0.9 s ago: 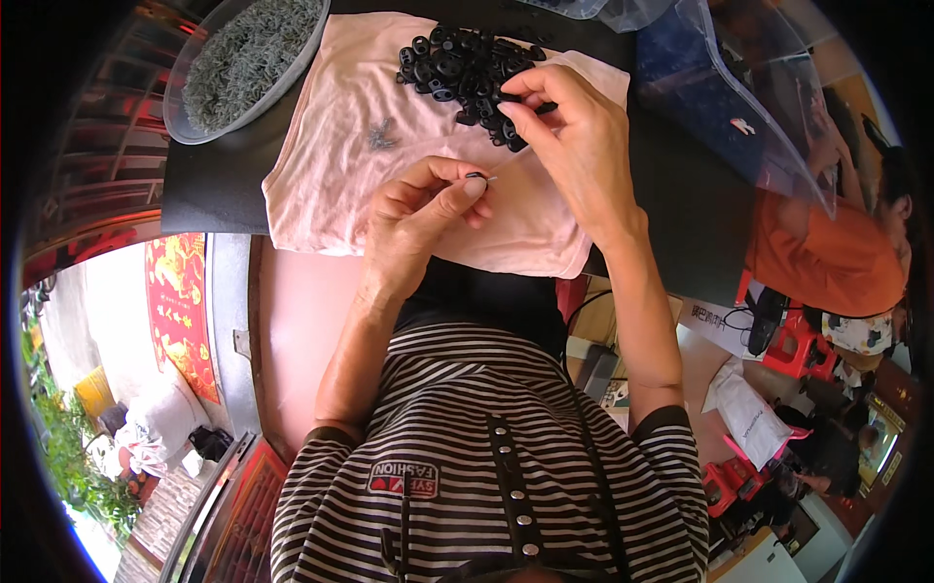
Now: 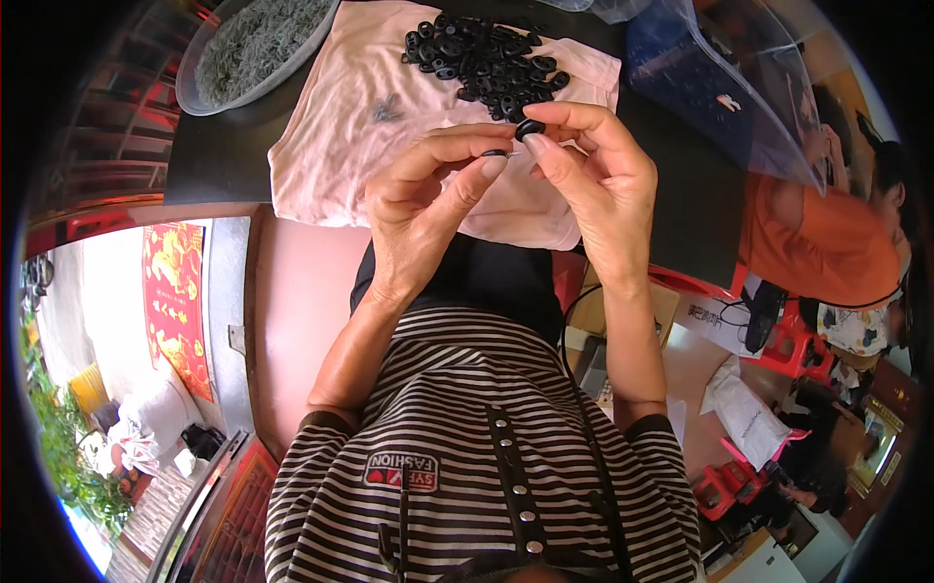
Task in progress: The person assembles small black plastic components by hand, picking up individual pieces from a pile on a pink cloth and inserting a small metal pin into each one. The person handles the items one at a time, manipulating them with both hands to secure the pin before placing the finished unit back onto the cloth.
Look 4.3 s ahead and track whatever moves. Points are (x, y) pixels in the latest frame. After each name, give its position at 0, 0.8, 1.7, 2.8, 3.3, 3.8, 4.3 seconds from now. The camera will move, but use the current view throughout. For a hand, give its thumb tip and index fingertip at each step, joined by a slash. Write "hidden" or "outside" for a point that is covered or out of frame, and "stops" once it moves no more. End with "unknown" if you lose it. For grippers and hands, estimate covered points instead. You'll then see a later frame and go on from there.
black oval plastic cord-lock shell: (528, 130) (520, 146) (510, 143) (505, 141) (511, 142) (520, 158) (527, 175)
left hand: (494, 167)/(499, 143) (490, 157)/(494, 148) (487, 158)/(499, 146) (483, 150)/(499, 142) (481, 144)/(500, 136) (495, 175)/(500, 138) (506, 189)/(512, 170)
right hand: (536, 144)/(536, 115) (538, 155)/(531, 132) (529, 155)/(524, 135) (536, 148)/(529, 126) (513, 164)/(526, 127) (525, 184)/(533, 140) (532, 195)/(541, 160)

